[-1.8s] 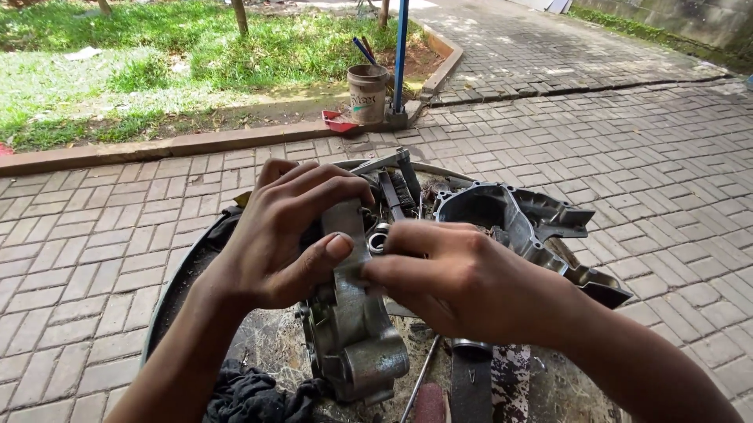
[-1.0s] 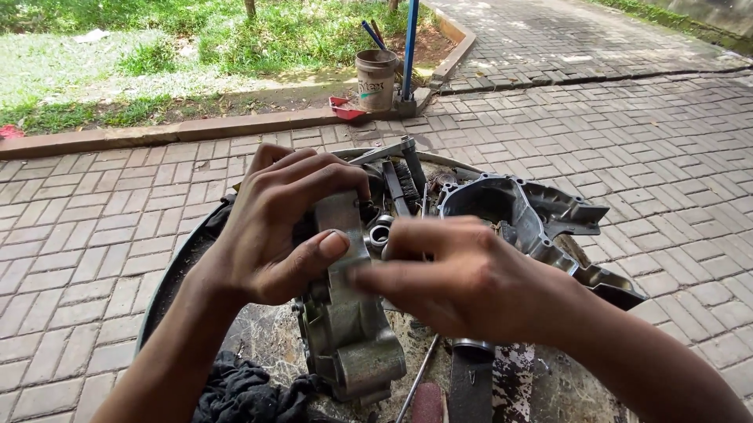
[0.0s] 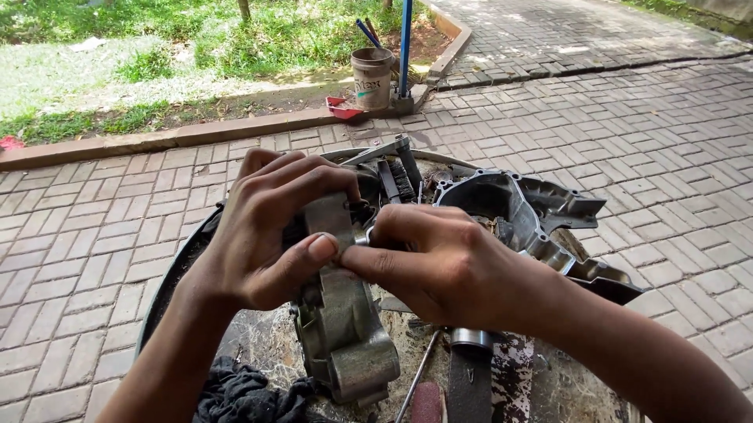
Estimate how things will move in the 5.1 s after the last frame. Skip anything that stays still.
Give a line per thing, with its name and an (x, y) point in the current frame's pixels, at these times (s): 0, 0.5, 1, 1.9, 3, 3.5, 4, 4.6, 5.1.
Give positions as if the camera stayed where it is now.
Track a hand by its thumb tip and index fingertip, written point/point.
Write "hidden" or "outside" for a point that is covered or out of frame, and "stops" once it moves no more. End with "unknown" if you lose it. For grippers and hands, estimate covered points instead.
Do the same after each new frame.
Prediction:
right hand: (369, 261)/(338, 250) (376, 252)/(339, 253) (371, 255)/(338, 247) (375, 308)/(343, 297) (366, 287)/(341, 276) (367, 288)/(354, 287) (370, 276)/(340, 270) (364, 280)/(338, 268) (368, 286)/(342, 289)

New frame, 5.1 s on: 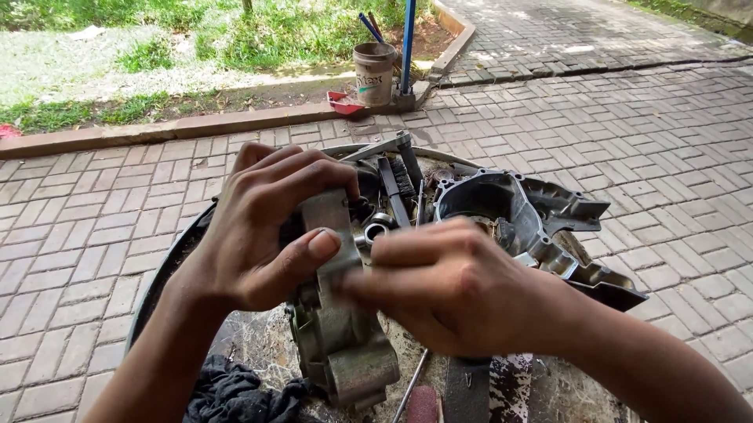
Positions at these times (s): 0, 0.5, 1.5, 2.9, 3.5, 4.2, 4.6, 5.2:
small folded piece of sandpaper: hidden hidden (341, 298) hidden hidden hidden (358, 310) (342, 256)
right hand: (366, 288)/(339, 290) (355, 309)/(332, 295) (367, 310)/(338, 299) (400, 305)/(374, 285) (387, 376)/(344, 336) (374, 332)/(351, 328) (370, 319)/(364, 310) (347, 269)/(359, 261)

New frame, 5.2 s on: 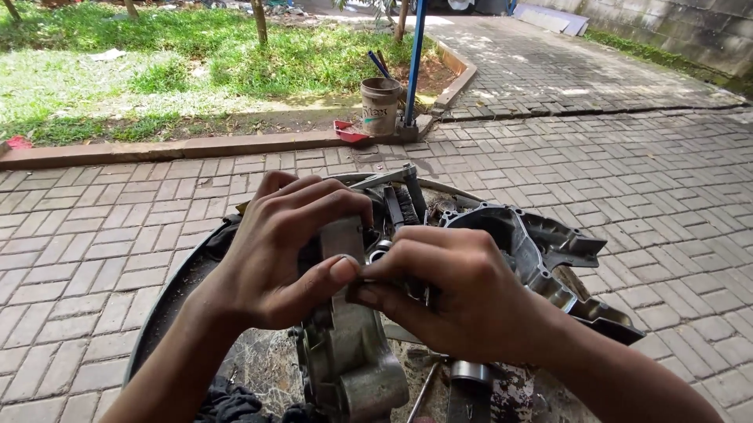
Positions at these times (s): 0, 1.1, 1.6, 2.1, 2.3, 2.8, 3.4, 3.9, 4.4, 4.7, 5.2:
small folded piece of sandpaper: (356, 280) (347, 339) (360, 363) (370, 334) (362, 354) (340, 322) hidden hidden (357, 337) (364, 322) hidden
right hand: (361, 293)/(373, 286) (356, 344)/(356, 342) (370, 356)/(367, 362) (380, 334)/(372, 333) (379, 355)/(367, 355) (362, 325)/(341, 307) (370, 299)/(363, 288) (376, 320)/(385, 335) (365, 353)/(365, 337) (368, 337)/(362, 320) (386, 270)/(382, 287)

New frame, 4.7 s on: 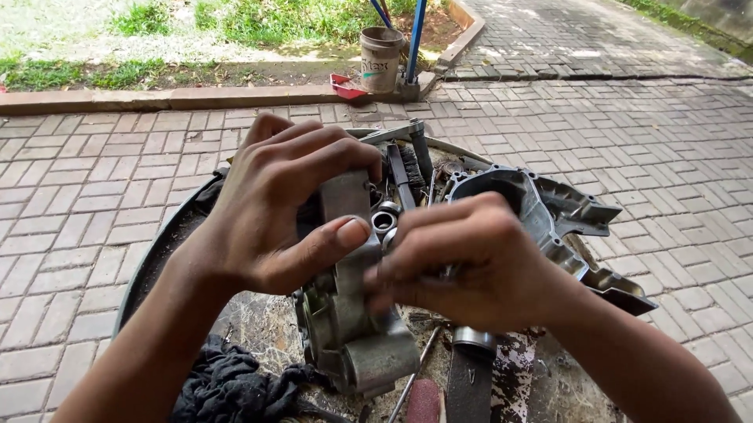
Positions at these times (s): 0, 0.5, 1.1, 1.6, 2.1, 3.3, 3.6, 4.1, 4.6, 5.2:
small folded piece of sandpaper: (374, 288) hidden hidden (365, 237) (366, 229) hidden hidden hidden hidden hidden
left hand: (359, 226)/(381, 184) (355, 223)/(383, 181) (353, 227)/(389, 168) (348, 224)/(389, 172) (346, 223)/(384, 176) (343, 217)/(376, 187) (350, 217)/(382, 183) (347, 220)/(377, 189) (350, 225)/(376, 187) (343, 229)/(376, 183)
right hand: (378, 305)/(372, 286) (398, 231)/(394, 250) (409, 246)/(372, 241) (406, 263)/(362, 258) (389, 258)/(351, 250) (355, 250)/(338, 254) (352, 245)/(332, 265) (374, 241)/(340, 253) (385, 237)/(360, 254) (372, 265)/(357, 262)

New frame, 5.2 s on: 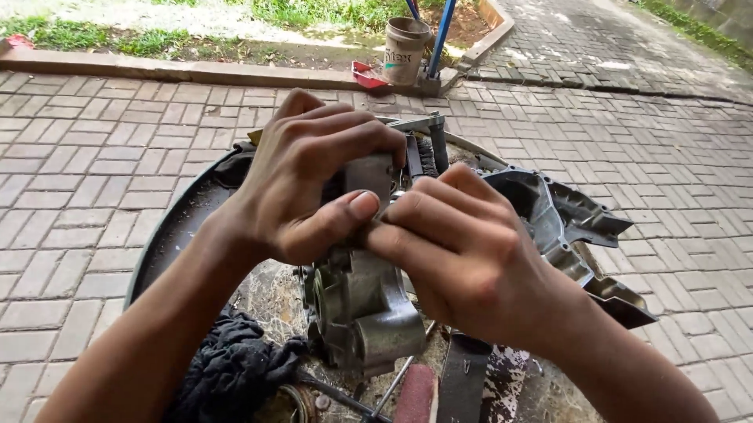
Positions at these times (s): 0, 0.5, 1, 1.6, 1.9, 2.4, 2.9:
small folded piece of sandpaper: hidden hidden hidden hidden (410, 206) (365, 235) (391, 233)
right hand: (393, 241)/(375, 240) (394, 224)/(361, 214) (383, 228)/(366, 220) (381, 244)/(361, 237) (437, 206)/(413, 196) (405, 232)/(368, 234) (417, 227)/(396, 223)

